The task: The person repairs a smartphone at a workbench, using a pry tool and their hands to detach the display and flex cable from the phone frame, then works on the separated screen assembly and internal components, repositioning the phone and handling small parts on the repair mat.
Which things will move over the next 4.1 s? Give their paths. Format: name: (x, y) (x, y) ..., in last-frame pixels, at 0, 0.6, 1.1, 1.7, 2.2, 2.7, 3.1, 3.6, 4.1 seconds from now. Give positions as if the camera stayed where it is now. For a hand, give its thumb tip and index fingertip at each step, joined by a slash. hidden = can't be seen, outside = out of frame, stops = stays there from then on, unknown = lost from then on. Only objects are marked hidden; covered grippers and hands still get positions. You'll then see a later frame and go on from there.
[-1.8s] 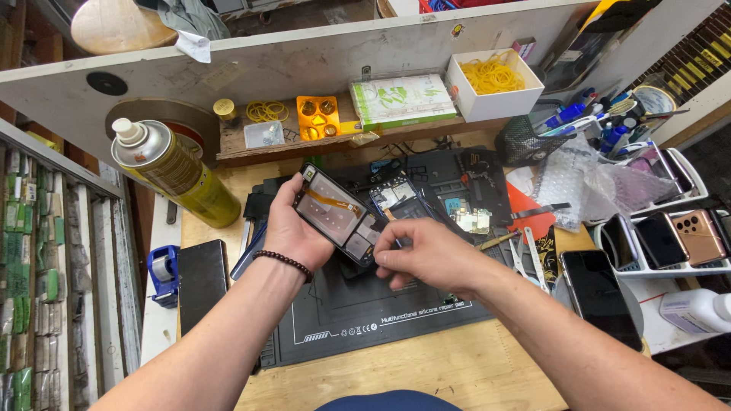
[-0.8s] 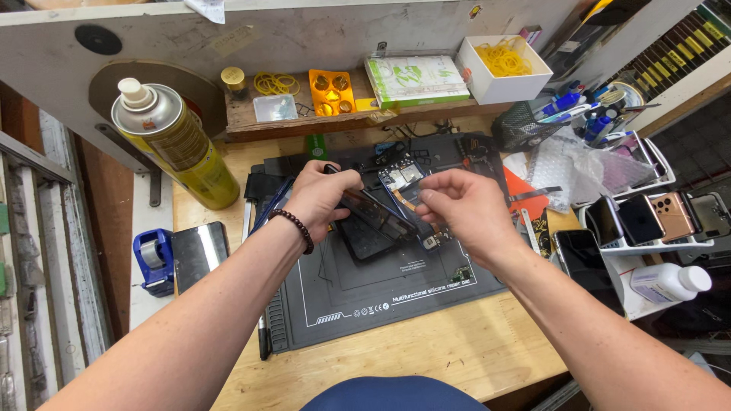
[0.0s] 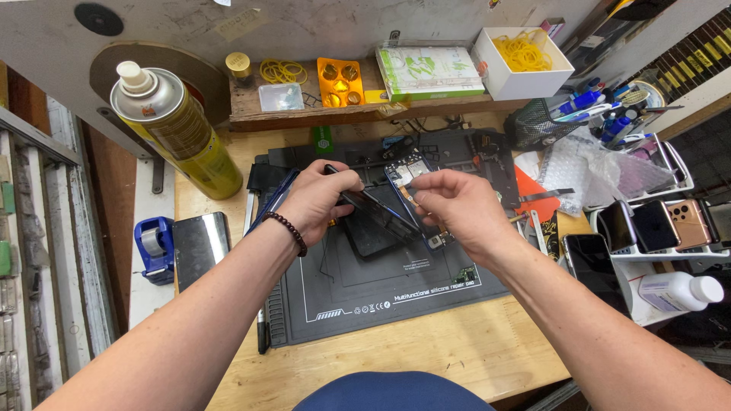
black phone frame with orange flex cable: (372, 205) (376, 198) (373, 201) (314, 224) (347, 229) (366, 216) stops
small thin pry blade: (465, 185) (465, 185) (465, 185) (465, 185) (463, 182) (431, 164) (400, 189) stops
left hand: (360, 184)/(349, 168) (371, 168)/(338, 163) (363, 169)/(326, 167) (296, 184)/(300, 193) (325, 187)/(332, 195) (343, 168)/(353, 179) (343, 167)/(353, 176) stops
right hand: (417, 195)/(412, 187) (415, 178)/(412, 168) (412, 176)/(413, 165) (391, 208)/(386, 196) (446, 185)/(459, 166) (441, 162)/(429, 162) (406, 192)/(398, 194) (404, 189)/(399, 198) (405, 195)/(399, 201)

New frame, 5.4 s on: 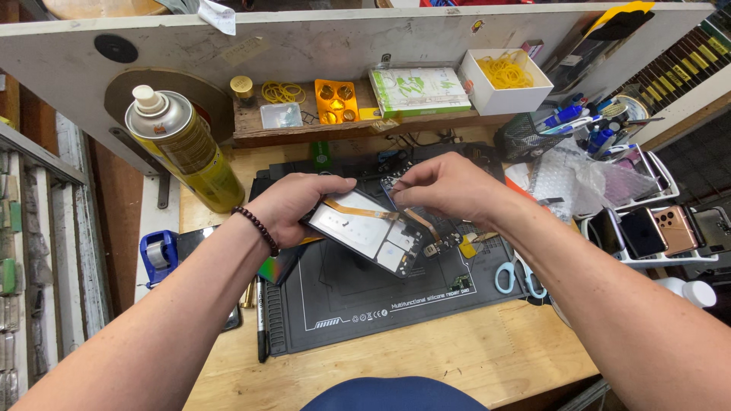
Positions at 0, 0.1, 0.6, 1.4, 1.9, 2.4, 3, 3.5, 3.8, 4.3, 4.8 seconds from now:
black phone frame with orange flex cable: (364, 228) (369, 227) (361, 229) (364, 224) (362, 224) (363, 229) (334, 238) (337, 236) (327, 235) (345, 218) (350, 220)
small thin pry blade: (392, 195) (388, 197) (390, 199) (391, 194) (392, 197) (392, 200) (453, 191) (457, 193) (460, 194) hidden hidden
left hand: (348, 181)/(353, 189) (353, 179)/(358, 189) (362, 174)/(362, 185) (362, 170)/(364, 179) (361, 171)/(364, 178) (362, 174)/(366, 181) (316, 198)/(324, 203) (308, 198)/(317, 202) (298, 198)/(310, 202) (318, 191)/(325, 195) (317, 204)/(324, 203)
right hand: (398, 201)/(394, 198) (394, 211)/(389, 204) (398, 214)/(395, 215) (398, 211)/(396, 211) (401, 214)/(395, 212) (399, 219)/(394, 216) (443, 199)/(454, 184) (431, 193)/(432, 183) (381, 222)/(380, 218) (383, 194)/(383, 191) (379, 196)/(387, 186)

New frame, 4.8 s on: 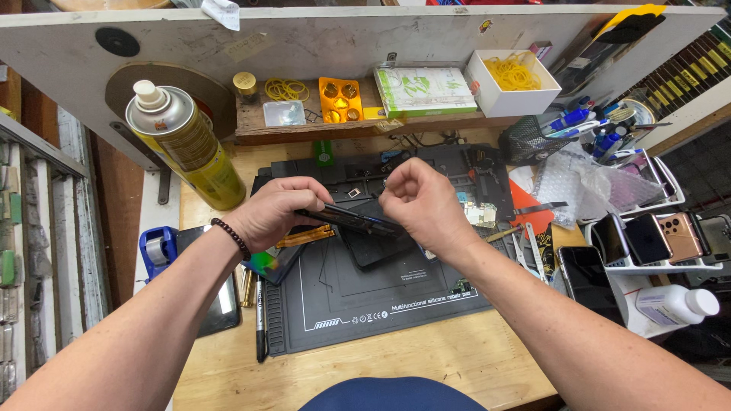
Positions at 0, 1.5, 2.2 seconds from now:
black phone frame with orange flex cable: (352, 220) (367, 215) (370, 217)
left hand: (318, 203)/(326, 202) (363, 199)/(359, 197) (374, 201)/(354, 203)
right hand: (382, 196)/(389, 187) (388, 195)/(377, 174) (383, 206)/(389, 186)

